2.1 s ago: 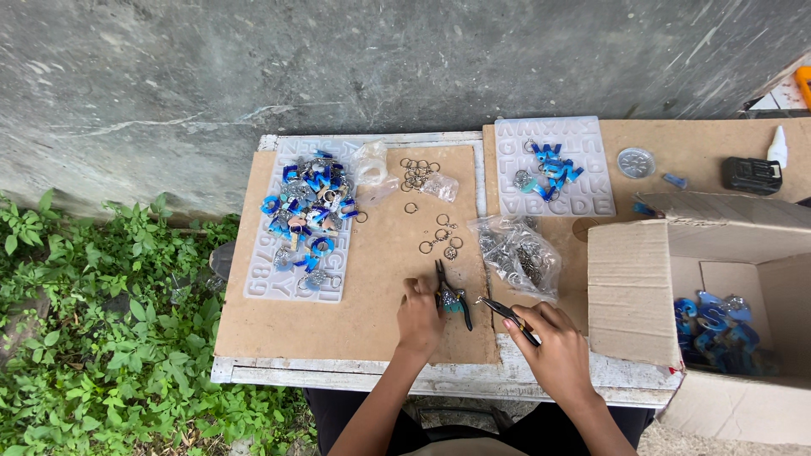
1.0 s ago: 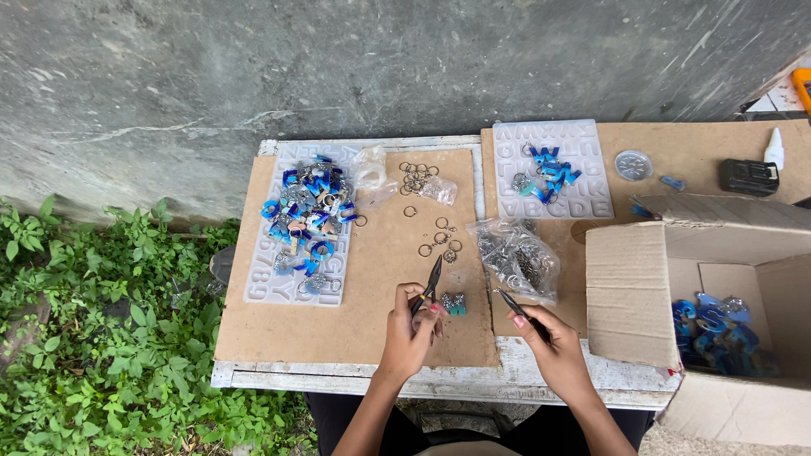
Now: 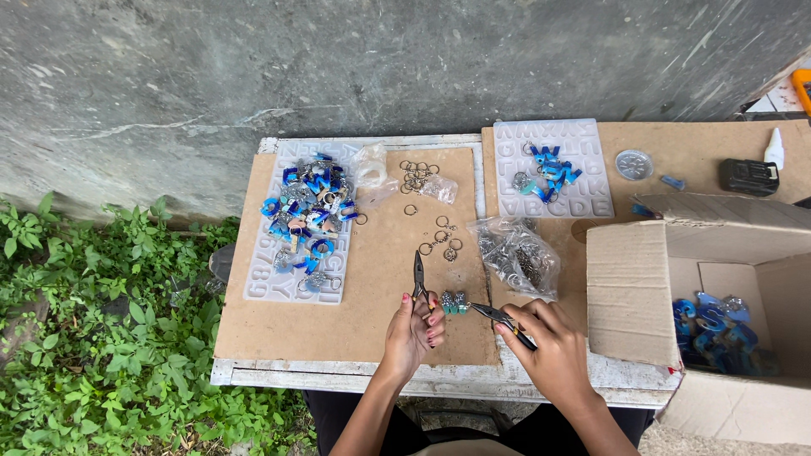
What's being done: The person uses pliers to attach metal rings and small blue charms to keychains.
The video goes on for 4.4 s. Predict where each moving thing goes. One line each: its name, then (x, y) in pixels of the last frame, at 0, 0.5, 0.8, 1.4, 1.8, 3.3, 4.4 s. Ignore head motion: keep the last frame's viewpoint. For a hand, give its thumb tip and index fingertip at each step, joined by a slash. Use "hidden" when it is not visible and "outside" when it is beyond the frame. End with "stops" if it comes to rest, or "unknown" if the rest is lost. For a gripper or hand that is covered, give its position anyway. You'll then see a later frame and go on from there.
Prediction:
black needle-nose pliers: (419, 285) (425, 290) (428, 291) (431, 298) (427, 297) (430, 312) (429, 311)
left hand: (407, 295)/(433, 308) (408, 301)/(437, 316) (414, 301)/(445, 318) (414, 303)/(429, 320) (416, 308)/(421, 331) (429, 316)/(419, 326) (425, 318)/(417, 325)

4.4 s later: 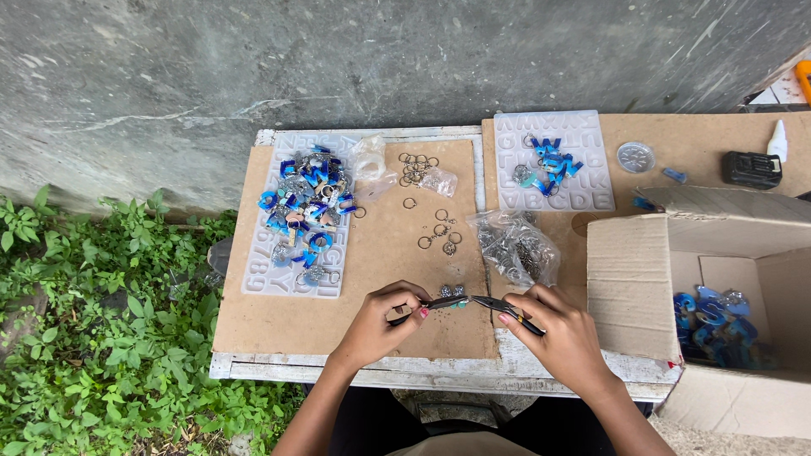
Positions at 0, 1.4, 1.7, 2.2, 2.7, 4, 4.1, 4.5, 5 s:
black needle-nose pliers: (428, 305) (452, 309) (450, 301) (455, 294) (444, 285) (441, 283) (441, 284) (443, 287) (434, 278)
black needle-nose pliers: (504, 307) (495, 316) (493, 312) (481, 298) (483, 291) (479, 294) (478, 295) (466, 302) (499, 303)
left hand: (425, 313)/(416, 319) (440, 329)/(442, 311) (450, 327)/(444, 319) (460, 320)/(455, 311) (459, 300)/(449, 302) (456, 310)/(439, 306) (457, 311)/(440, 307) (459, 311)/(441, 308) (446, 304)/(442, 297)
right hand: (503, 319)/(507, 302) (489, 322)/(488, 333) (476, 326)/(482, 328) (467, 312)/(471, 310) (472, 302)/(473, 295) (465, 304)/(469, 298) (466, 307)/(469, 299) (474, 310)/(467, 297) (501, 315)/(499, 297)

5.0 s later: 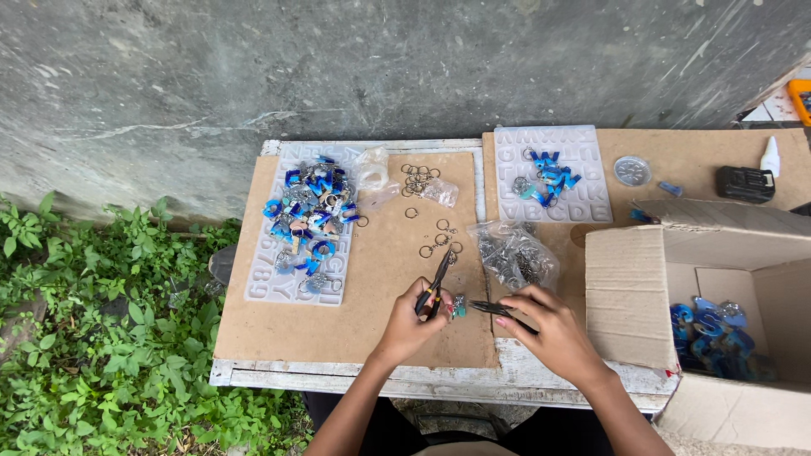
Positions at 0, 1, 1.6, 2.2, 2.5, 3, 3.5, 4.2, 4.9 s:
black needle-nose pliers: (435, 285) (444, 289) (446, 288) (446, 288) (445, 288) (445, 287) (438, 286) (429, 306) (435, 310)
left hand: (447, 311)/(443, 304) (457, 313)/(438, 308) (453, 315)/(443, 307) (455, 315)/(442, 308) (453, 316)/(440, 306) (452, 315)/(439, 307) (450, 301)/(446, 304) (422, 316)/(423, 302) (427, 320)/(425, 306)

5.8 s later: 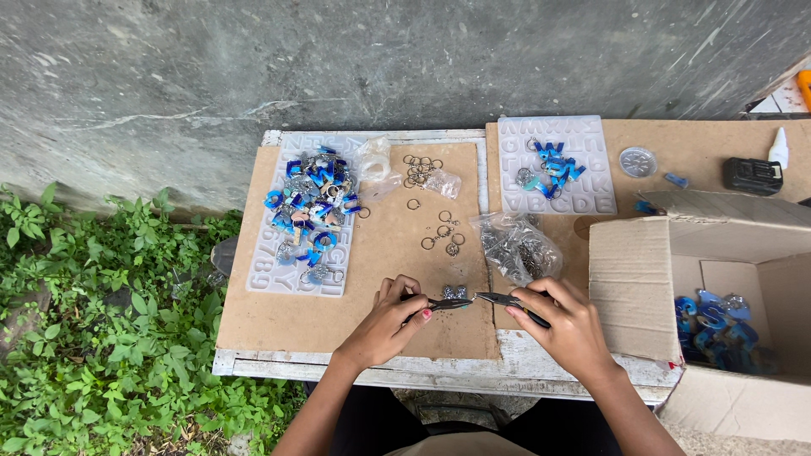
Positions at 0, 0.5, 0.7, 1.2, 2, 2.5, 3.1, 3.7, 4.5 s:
left hand: (428, 315)/(424, 319) (425, 301)/(423, 310) (431, 307)/(448, 296) (437, 312)/(431, 311) (433, 312)/(430, 310) (434, 312)/(430, 311) (432, 312)/(429, 311) stops

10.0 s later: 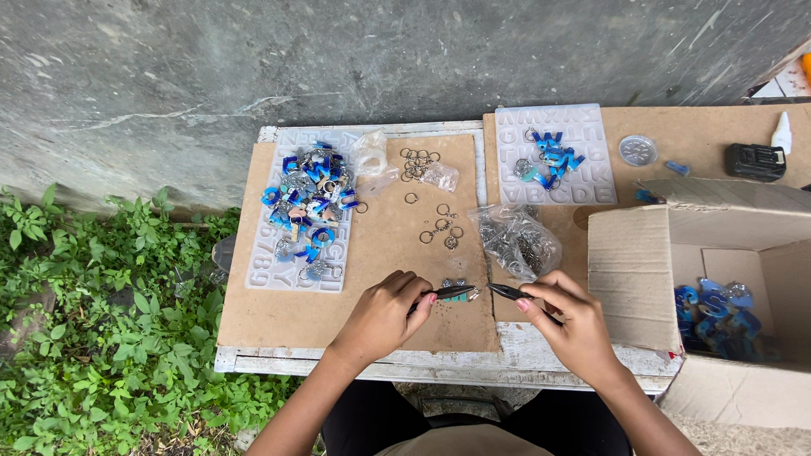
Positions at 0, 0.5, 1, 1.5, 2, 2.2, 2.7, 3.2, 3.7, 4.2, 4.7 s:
black needle-nose pliers: (521, 295) (512, 293) (516, 293) (520, 295) (526, 300) (528, 302) (528, 299) (534, 306) (515, 292) stops
small metal jump ring with eye pin: (475, 291) (474, 286) (479, 287) (483, 288) (486, 297) (488, 297) (487, 298) (469, 275) (472, 294) stops
left hand: (431, 297)/(427, 296) (433, 294)/(422, 295) (443, 292)/(426, 293) (445, 298)/(430, 294) (444, 304)/(432, 304) (442, 305)/(432, 304) (440, 301)/(432, 307) (422, 284)/(422, 305) (428, 298)/(417, 297) (433, 299)/(419, 297) (435, 300)/(419, 298)
right hand: (522, 304)/(520, 290) (512, 303)/(514, 284) (515, 300)/(521, 287) (520, 301)/(525, 291) (527, 304)/(532, 292) (527, 305)/(533, 293) (526, 300)/(535, 291) (533, 310)/(542, 298) (518, 303)/(517, 282) stops

